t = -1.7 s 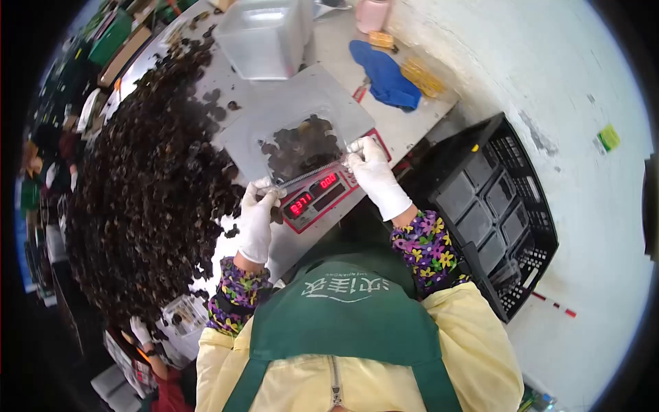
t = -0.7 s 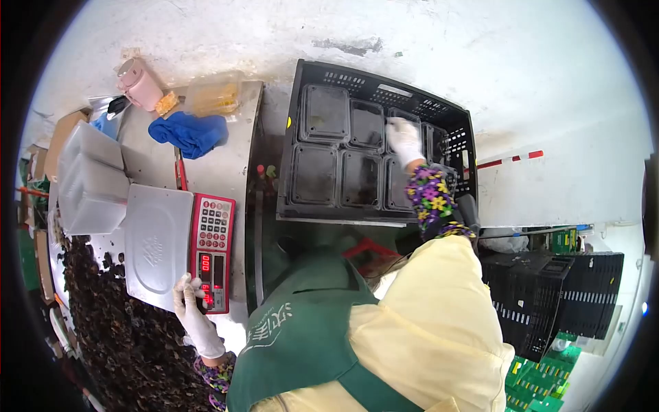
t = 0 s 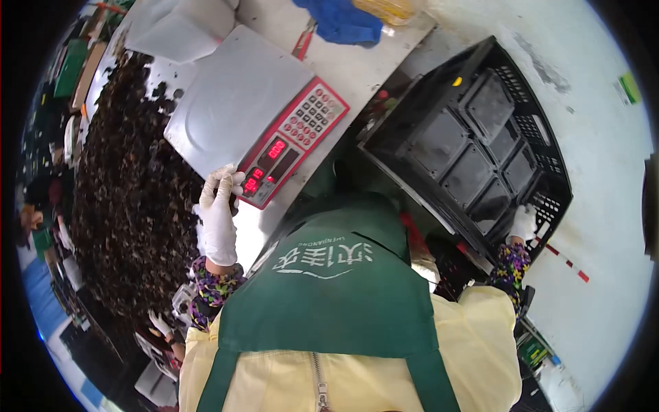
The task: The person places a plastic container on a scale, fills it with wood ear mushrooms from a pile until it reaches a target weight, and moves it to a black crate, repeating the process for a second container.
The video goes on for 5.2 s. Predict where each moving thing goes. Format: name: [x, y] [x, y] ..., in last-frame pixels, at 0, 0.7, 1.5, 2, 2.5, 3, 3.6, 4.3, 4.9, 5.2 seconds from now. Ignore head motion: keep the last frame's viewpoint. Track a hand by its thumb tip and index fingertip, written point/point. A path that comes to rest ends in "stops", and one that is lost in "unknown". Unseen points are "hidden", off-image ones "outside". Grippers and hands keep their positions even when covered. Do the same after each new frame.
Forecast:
clear plastic clamshell container: hidden [177, 8] [199, 123] [211, 135] stops
large handful of wood ear mushrooms: hidden hidden hidden hidden hidden hidden [208, 225] [209, 234] [202, 240] [198, 244]
left hand: [226, 175]/[235, 168] [206, 251]/[209, 243] [191, 181]/[186, 177] [205, 226]/[189, 225] [219, 235]/[211, 233] [201, 201]/[195, 197] [204, 251]/[197, 246] [206, 234]/[191, 231] [228, 224]/[221, 215] [188, 231]/[179, 227]
right hand: [522, 205]/[529, 205] [179, 22]/[175, 12] [234, 130]/[221, 132] [222, 220]/[199, 212] [236, 214]/[224, 211] [236, 215]/[225, 211] [231, 219]/[215, 211] [240, 225]/[220, 213] [241, 230]/[219, 219] [235, 224]/[216, 216]

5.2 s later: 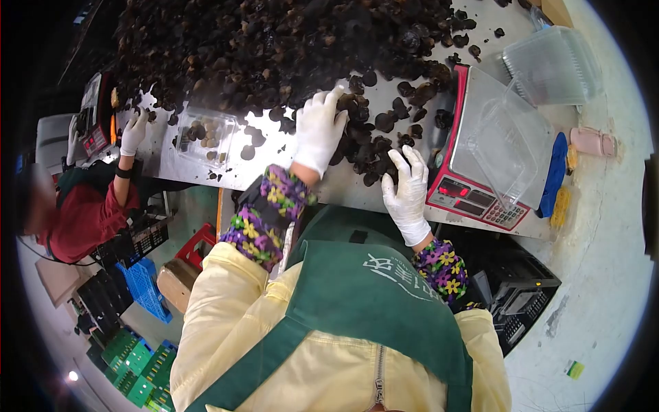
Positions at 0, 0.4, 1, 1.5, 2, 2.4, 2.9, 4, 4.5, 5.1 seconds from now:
large handful of wood ear mushrooms: [366, 150] [366, 150] [366, 150] [366, 150] [366, 150] [360, 148] [362, 149] [362, 149] [366, 149] [362, 136]
left hand: [341, 108]/[342, 93] [325, 105]/[329, 96] [318, 111]/[328, 112] [348, 115]/[350, 106] [345, 116]/[344, 111] [345, 135]/[347, 129] [321, 122]/[327, 105] [345, 174]/[340, 141] [364, 161]/[360, 121] [371, 126]/[371, 117]
right hand: [387, 176]/[393, 151] [394, 174]/[398, 151] [393, 172]/[395, 150] [391, 171]/[391, 151] [394, 172]/[395, 151] [376, 152]/[377, 131] [387, 169]/[387, 150] [383, 188]/[399, 152] [361, 186]/[385, 138] [373, 137]/[380, 109]

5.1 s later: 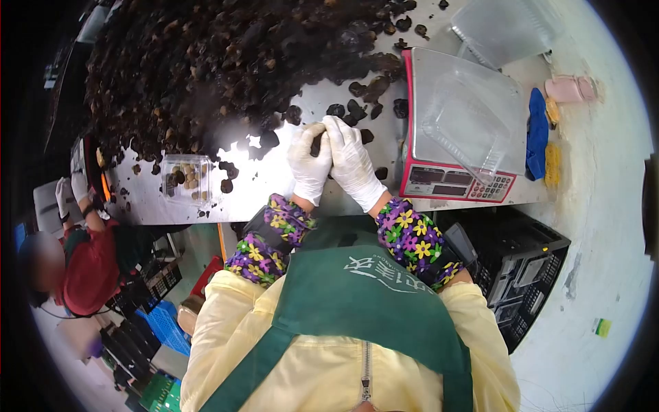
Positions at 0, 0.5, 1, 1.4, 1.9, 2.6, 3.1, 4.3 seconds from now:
large handful of wood ear mushrooms: [323, 146] [472, 118] [460, 129] [460, 129] [460, 129] [460, 129] [460, 129] hidden
small handful of wood ear mushrooms: hidden hidden hidden hidden [363, 113] [414, 120] [488, 123] hidden
left hand: [326, 135]/[324, 127] [494, 116]/[493, 101] [468, 101]/[471, 97] [329, 173]/[309, 138] [376, 142]/[376, 101] [425, 119]/[433, 111] [493, 139]/[504, 111] [455, 125]/[464, 106]
right hand: [331, 145]/[329, 117] [472, 127]/[504, 100] [517, 155]/[524, 138] [496, 170]/[499, 154] [486, 174]/[487, 158] [506, 186]/[510, 175] [517, 182]/[523, 171] [496, 154]/[501, 137]

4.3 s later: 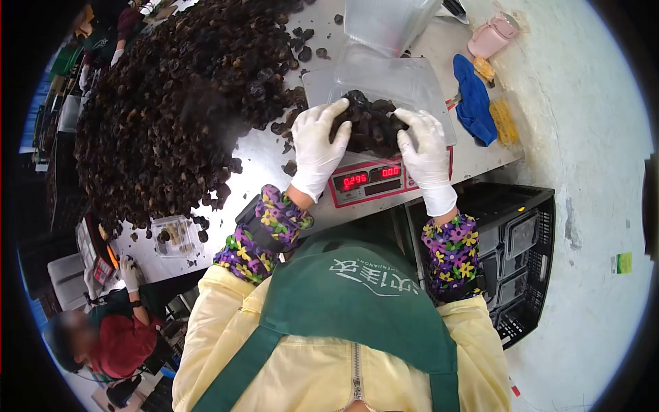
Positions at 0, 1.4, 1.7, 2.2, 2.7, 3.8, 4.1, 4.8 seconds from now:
clear plastic clamshell container: [371, 117] [371, 115] [369, 121] [370, 125] [465, 185] hidden hidden hidden
clear plastic clamshell container: hidden hidden hidden hidden hidden hidden outside [404, 65]
left hand: [346, 126]/[346, 106] [321, 140]/[321, 131] [320, 140]/[324, 137] [324, 155]/[324, 149] [417, 226]/[425, 207] [304, 194]/[308, 188] [269, 228]/[271, 222] [248, 171]/[242, 161]
right hand: [400, 134]/[397, 116] [450, 75]/[428, 75] [408, 155]/[416, 143] [405, 160]/[407, 158] [481, 216]/[497, 198] [457, 13]/[456, 3] outside [418, 104]/[416, 102]

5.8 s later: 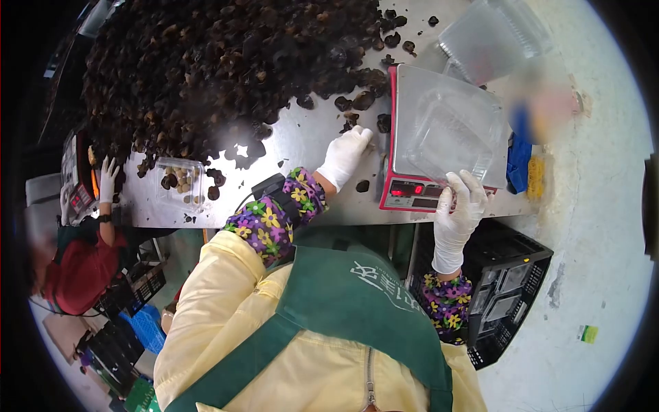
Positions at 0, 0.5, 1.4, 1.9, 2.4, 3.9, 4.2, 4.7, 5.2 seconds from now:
few wood ear mushroom pieces: [352, 126] [363, 127] [441, 141] stops
handful of wood ear mushrooms: hidden hidden hidden hidden hidden [270, 166] [266, 179] stops
left hand: [371, 149]/[364, 140] [369, 129]/[364, 123] [344, 98]/[346, 90] [316, 68]/[306, 38] [295, 161]/[295, 142] [298, 182]/[271, 149] [278, 187]/[264, 170] [290, 196]/[288, 181] [290, 184]/[274, 156]
right hand: [446, 190]/[450, 175] [437, 183]/[438, 173] [376, 204]/[372, 191] [328, 105]/[341, 69] [348, 155]/[346, 143] [314, 188]/[306, 153] [335, 178]/[335, 163] [322, 186]/[315, 173] [330, 184]/[333, 148]

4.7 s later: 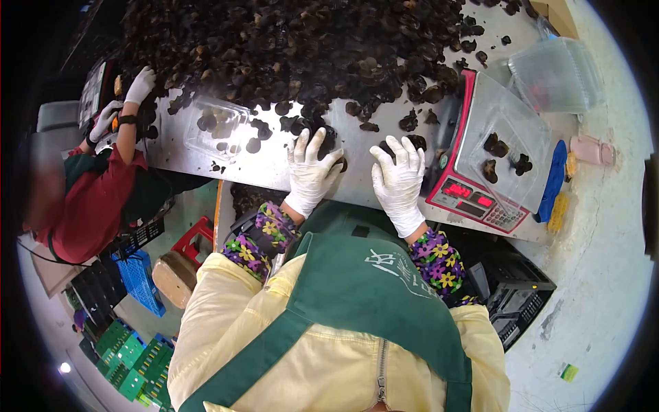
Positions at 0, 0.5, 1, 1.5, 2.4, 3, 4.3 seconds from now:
handful of wood ear mushrooms: [321, 142] [320, 140] [323, 129] [363, 115] hidden hidden hidden
handful of wood ear mushrooms: [402, 148] [400, 152] [402, 149] [507, 166] hidden hidden hidden
left hand: [337, 167]/[341, 151] [343, 155]/[334, 122] [333, 125]/[329, 115] [344, 83]/[369, 86] [413, 96]/[407, 62] [357, 122]/[360, 104] [344, 163]/[336, 127]
right hand: [379, 165]/[376, 150] [384, 165]/[399, 130] [397, 147]/[405, 134] [520, 144]/[520, 139] [537, 217]/[543, 207] [504, 188]/[512, 180] [409, 140]/[412, 134]

